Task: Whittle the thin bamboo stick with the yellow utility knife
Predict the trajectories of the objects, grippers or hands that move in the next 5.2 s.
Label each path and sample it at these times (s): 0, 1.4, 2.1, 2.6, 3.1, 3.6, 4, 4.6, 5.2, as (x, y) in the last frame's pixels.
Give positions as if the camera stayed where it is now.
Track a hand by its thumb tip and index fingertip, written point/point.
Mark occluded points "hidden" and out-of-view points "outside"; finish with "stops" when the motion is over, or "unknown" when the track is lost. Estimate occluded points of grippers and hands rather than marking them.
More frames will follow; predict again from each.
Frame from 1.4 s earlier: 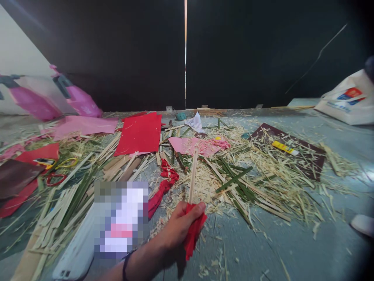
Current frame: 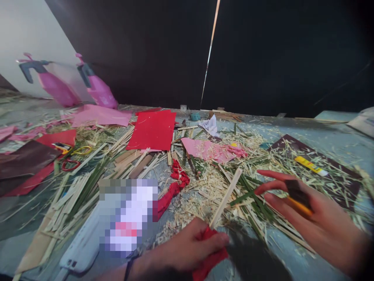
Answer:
thin bamboo stick: (223, 205) (196, 240) (196, 240) (196, 243) (190, 247) (194, 246) (191, 251) stops
red cloth scrap: (210, 254) (203, 248) (202, 248) (199, 248) (195, 240) (199, 246) (198, 242) (199, 248) (200, 248)
yellow utility knife: (300, 204) (231, 213) (237, 203) (238, 210) (248, 237) (238, 222) (239, 237) (238, 250) (238, 249)
left hand: (229, 234)/(208, 258) (222, 227)/(209, 244) (220, 220)/(208, 243) (223, 266)/(210, 259) (221, 236)/(204, 242) (222, 245)/(205, 254) (230, 246)/(216, 249) (232, 248)/(220, 263) (229, 243)/(204, 261)
right hand: (260, 193)/(258, 185) (219, 204)/(217, 207) (215, 204)/(213, 200) (214, 215)/(214, 210) (223, 210)/(227, 229) (211, 209)/(215, 209) (219, 209)/(224, 238) (214, 225)/(229, 254) (216, 224)/(226, 245)

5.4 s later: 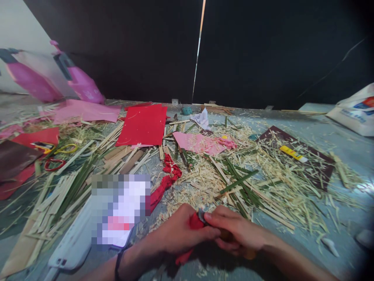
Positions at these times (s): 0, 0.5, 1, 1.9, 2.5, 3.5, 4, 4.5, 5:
thin bamboo stick: (183, 240) (183, 238) (180, 242) (177, 236) (174, 240) (177, 237) (177, 236) (175, 236) (175, 241)
red cloth scrap: (191, 236) (190, 231) (185, 237) (186, 224) (186, 230) (189, 228) (189, 227) (185, 224) (186, 230)
yellow utility knife: (226, 234) (220, 229) (216, 227) (205, 219) (215, 222) (208, 222) (206, 222) (206, 220) (220, 227)
left hand: (218, 230)/(196, 246) (215, 217)/(208, 243) (212, 218)/(202, 245) (204, 200)/(192, 218) (208, 217)/(197, 238) (205, 201)/(196, 225) (202, 200)/(195, 231) (205, 201)/(194, 225) (210, 213)/(194, 235)
right hand: (205, 213)/(215, 230) (206, 204)/(206, 239) (211, 234)/(208, 241) (196, 217)/(195, 226) (206, 224)/(211, 240) (200, 217)/(203, 231) (196, 216)/(197, 230) (197, 215)/(199, 232) (208, 220)/(217, 238)

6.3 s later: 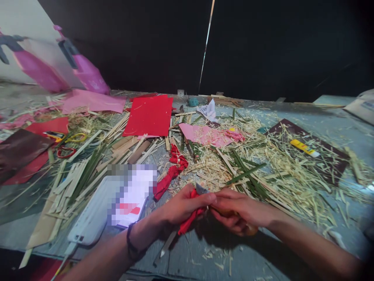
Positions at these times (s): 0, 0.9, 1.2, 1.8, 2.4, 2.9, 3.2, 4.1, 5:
yellow utility knife: (225, 211) (227, 214) (219, 207) (219, 207) (224, 210) (227, 213) (218, 206) (216, 206) (225, 214)
right hand: (210, 199)/(218, 215) (209, 198)/(219, 214) (205, 190)/(208, 207) (206, 192)/(212, 208) (207, 194)/(215, 209) (210, 199)/(221, 214) (203, 188)/(208, 205) (205, 189)/(210, 206) (210, 197)/(218, 212)

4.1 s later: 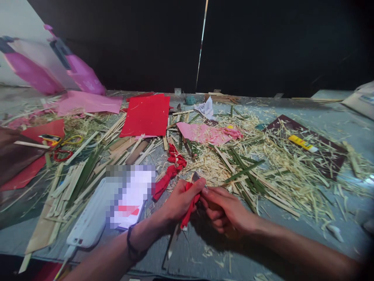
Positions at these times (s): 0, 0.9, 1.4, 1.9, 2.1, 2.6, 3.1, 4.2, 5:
thin bamboo stick: (179, 220) (177, 223) (180, 220) (181, 224) (181, 224) (182, 221) (184, 223) (188, 212) (189, 211)
yellow utility knife: (214, 205) (223, 213) (215, 206) (219, 208) (215, 205) (208, 198) (217, 204) (223, 177) (225, 175)
left hand: (205, 180)/(198, 208) (211, 189)/(196, 214) (206, 181)/(201, 209) (212, 192)/(204, 218) (212, 190)/(207, 217) (206, 180)/(200, 205) (209, 186)/(198, 215) (215, 205)/(202, 216) (217, 196)/(195, 214)
right hand: (202, 188)/(208, 205) (208, 196)/(216, 211) (203, 188)/(207, 205) (206, 193)/(210, 207) (204, 189)/(210, 206) (203, 183)/(208, 201) (205, 187)/(214, 206) (206, 182)/(208, 182) (207, 178)/(211, 183)

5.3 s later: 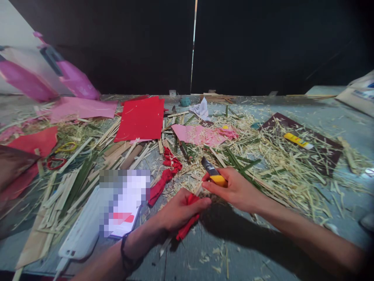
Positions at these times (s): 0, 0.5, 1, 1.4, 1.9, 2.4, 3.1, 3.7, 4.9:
thin bamboo stick: (185, 213) (181, 217) (185, 218) (181, 223) (183, 224) (178, 222) (182, 218) (181, 225) (182, 214)
yellow utility knife: (218, 178) (224, 205) (223, 189) (222, 204) (216, 202) (224, 208) (217, 195) (225, 204) (228, 203)
left hand: (211, 200)/(191, 220) (210, 200)/(193, 220) (205, 192)/(192, 217) (212, 204)/(203, 218) (207, 196)/(201, 221) (206, 200)/(195, 224) (204, 189)/(195, 212) (208, 199)/(193, 217) (207, 200)/(190, 218)
right hand: (201, 185)/(204, 187) (204, 196)/(219, 212) (205, 168)/(215, 187) (203, 195)/(221, 211) (196, 187)/(209, 208) (197, 196)/(211, 209) (198, 175)/(209, 193) (198, 190)/(215, 205) (209, 185)/(224, 208)

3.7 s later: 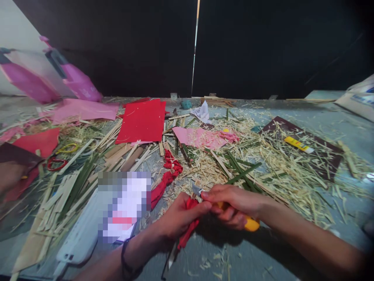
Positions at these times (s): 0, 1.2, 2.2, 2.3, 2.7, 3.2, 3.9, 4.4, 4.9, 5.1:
thin bamboo stick: (182, 229) (183, 218) (185, 219) (183, 221) (185, 223) (186, 218) (180, 222) (177, 232) (178, 236) (178, 230)
red cloth scrap: (189, 223) (186, 220) (188, 223) (188, 222) (190, 221) (189, 222) (186, 215) (186, 220) (189, 219) (187, 214)
yellow utility knife: (227, 208) (229, 208) (224, 201) (223, 205) (221, 205) (217, 189) (230, 204) (223, 214) (214, 210) (215, 206)
left hand: (209, 203)/(194, 222) (208, 204)/(191, 222) (209, 203)/(195, 224) (211, 205)/(195, 226) (206, 196)/(191, 219) (205, 200)/(198, 215) (207, 200)/(189, 220) (212, 210)/(208, 221) (210, 205)/(204, 222) (209, 202)/(200, 217)
right hand: (199, 193)/(217, 209) (210, 189)/(225, 212) (205, 188)/(221, 207) (203, 190)/(220, 212) (198, 180)/(211, 201) (201, 186)/(200, 182) (204, 187)/(216, 206) (196, 200)/(211, 213) (195, 199)/(202, 212) (194, 197)/(207, 211)

